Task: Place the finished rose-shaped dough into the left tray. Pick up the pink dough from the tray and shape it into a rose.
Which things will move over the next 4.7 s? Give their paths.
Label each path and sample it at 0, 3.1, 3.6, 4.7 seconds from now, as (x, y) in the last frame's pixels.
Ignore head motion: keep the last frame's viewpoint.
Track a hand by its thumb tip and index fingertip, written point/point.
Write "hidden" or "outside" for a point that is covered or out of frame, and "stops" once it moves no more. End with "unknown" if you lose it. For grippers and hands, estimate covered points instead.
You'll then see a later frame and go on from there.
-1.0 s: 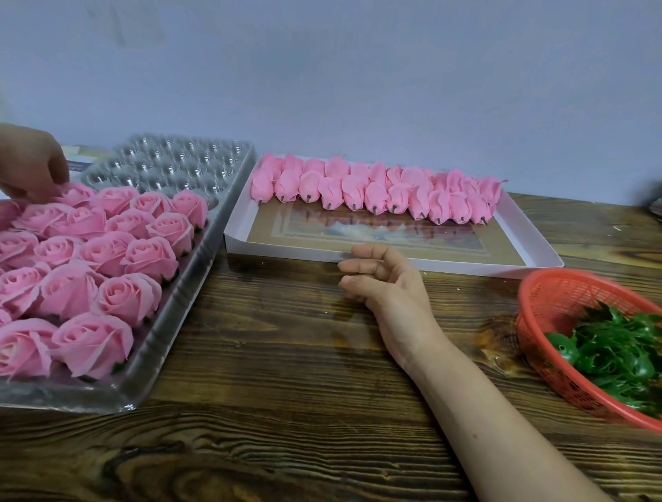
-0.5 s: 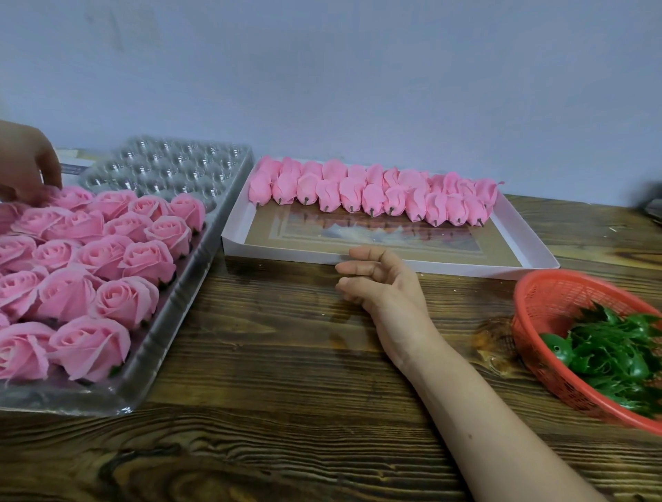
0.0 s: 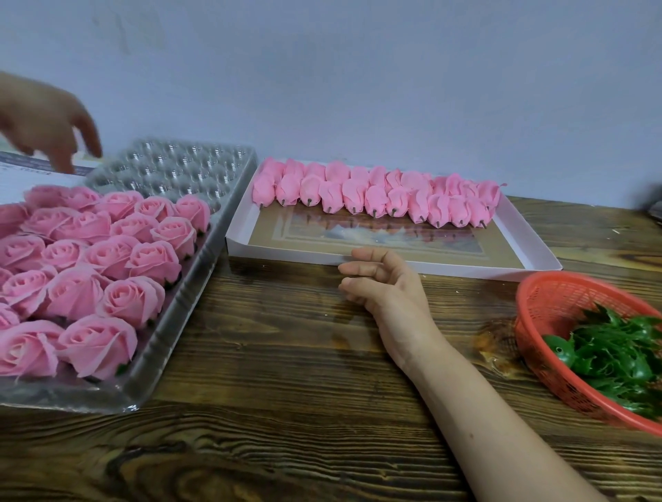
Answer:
pink rosebud: (478, 212) (478, 212) (480, 213) (441, 171)
left hand: (56, 180)/(90, 162) (343, 256)/(354, 239) (342, 256)/(354, 239) (360, 248)/(366, 226)
right hand: (341, 286)/(350, 255) (470, 210)/(483, 205) (474, 215)/(494, 211) (444, 185)/(459, 180)

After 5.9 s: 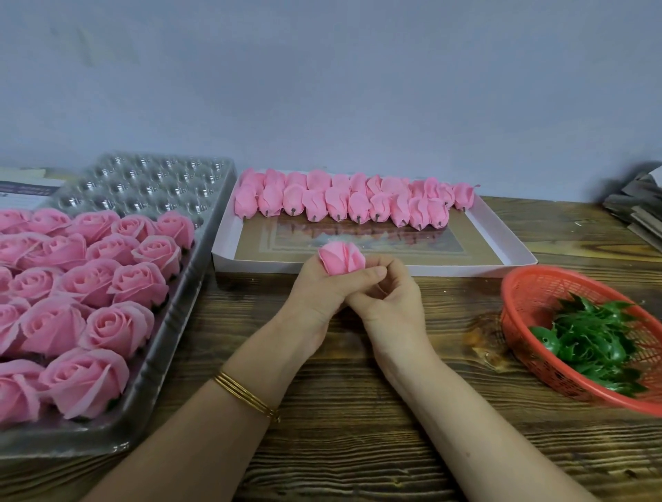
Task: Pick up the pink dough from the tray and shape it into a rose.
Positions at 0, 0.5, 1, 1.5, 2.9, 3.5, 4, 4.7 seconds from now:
pink rosebud: (341, 260) (336, 260) (337, 260) (340, 255) (341, 264) (347, 274) (328, 258) (331, 258)
left hand: (380, 275)/(376, 269) (371, 264)/(372, 267) (368, 264)/(367, 265) (377, 266)/(365, 248) (375, 275)/(361, 265) (369, 287)/(367, 278) (366, 259)/(357, 262) (374, 266)/(367, 264)
right hand: (335, 289)/(353, 266) (330, 294)/(344, 269) (330, 293)/(349, 273) (333, 286)/(343, 268) (360, 258)/(353, 256) (341, 275)/(354, 279) (346, 292)/(348, 264) (326, 292)/(330, 269)

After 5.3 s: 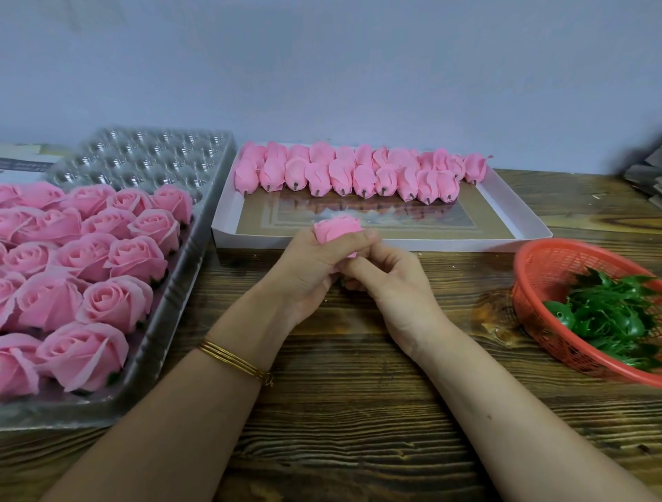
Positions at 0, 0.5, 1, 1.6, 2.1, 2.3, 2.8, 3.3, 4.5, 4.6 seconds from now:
pink rosebud: (338, 234) (334, 233) (337, 238) (349, 242) (352, 248) (345, 241) (351, 239) (343, 236) (328, 231) (329, 231)
left hand: (376, 235)/(372, 237) (371, 234)/(378, 243) (371, 230)/(373, 244) (373, 250)/(378, 250) (373, 257)/(377, 246) (375, 262)/(372, 255) (366, 279)/(371, 246) (366, 254)/(369, 250) (374, 227)/(381, 233) (377, 223)/(380, 232)
right hand: (338, 262)/(336, 268) (332, 264)/(338, 268) (333, 265)/(339, 268) (343, 248)/(357, 233) (343, 250)/(352, 243) (366, 240)/(350, 236) (359, 256)/(356, 237) (360, 250)/(361, 232) (328, 268)/(329, 253) (330, 268)/(330, 254)

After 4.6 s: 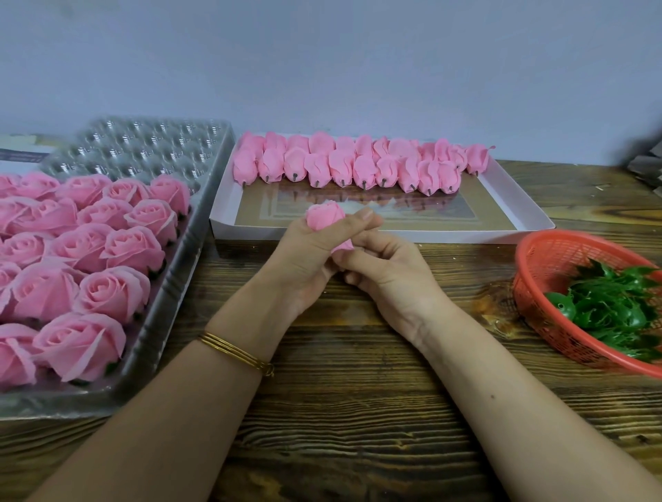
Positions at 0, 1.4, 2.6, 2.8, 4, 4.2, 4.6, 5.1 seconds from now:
pink rosebud: (328, 221) (333, 222) (345, 240) (346, 242) (321, 222) (324, 224) (334, 224) (337, 219)
left hand: (377, 213)/(380, 223) (379, 228)/(372, 235) (380, 253)/(387, 231) (381, 253)/(382, 239) (366, 212)/(349, 225) (368, 211)/(353, 225) (382, 227)/(368, 228) (352, 247)/(359, 229)
right hand: (329, 259)/(329, 245) (332, 258)/(326, 248) (342, 235)/(353, 231) (343, 238)/(354, 233) (332, 264)/(342, 239) (323, 264)/(333, 241) (330, 258)/(333, 250) (335, 244)/(329, 247)

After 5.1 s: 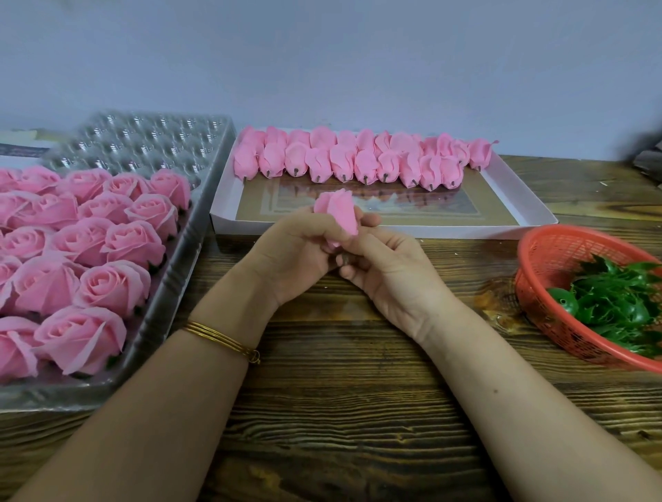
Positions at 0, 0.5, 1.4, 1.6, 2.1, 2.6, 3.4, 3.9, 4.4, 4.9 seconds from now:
pink rosebud: (337, 213) (335, 215) (329, 218) (328, 218) (333, 219) (337, 217) (350, 233) (351, 232) (331, 213) (337, 215)
left hand: (352, 242)/(360, 224) (359, 224)/(372, 228) (365, 213)/(370, 224) (366, 208)/(374, 226) (370, 218)/(383, 231) (374, 220)/(378, 230) (378, 237)/(374, 234) (376, 229)/(374, 238) (363, 199)/(354, 222) (374, 211)/(363, 227)
right hand: (336, 239)/(329, 241) (336, 240)/(329, 240) (325, 254)/(324, 240) (325, 252)/(323, 240) (328, 256)/(325, 247) (330, 262)/(328, 250) (346, 230)/(346, 225) (345, 228)/(347, 228) (336, 254)/(352, 228) (327, 254)/(345, 234)

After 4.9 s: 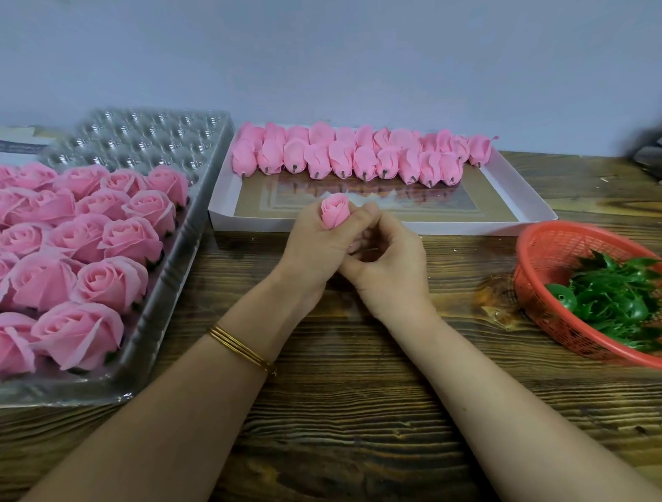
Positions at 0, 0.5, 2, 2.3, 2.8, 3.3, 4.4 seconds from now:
pink rosebud: (335, 211) (330, 211) (333, 214) (331, 214) (333, 216) (329, 216) (348, 216)
left hand: (372, 207)/(361, 223) (375, 208)/(381, 218) (377, 224)/(379, 222) (376, 217)/(384, 221) (376, 226)/(380, 221) (369, 215)/(370, 223) (345, 245)/(377, 237)
right hand: (325, 250)/(343, 230) (330, 251)/(328, 240) (331, 254)/(334, 232) (332, 255)/(332, 248) (327, 256)/(328, 235) (324, 256)/(335, 240) (339, 240)/(331, 246)

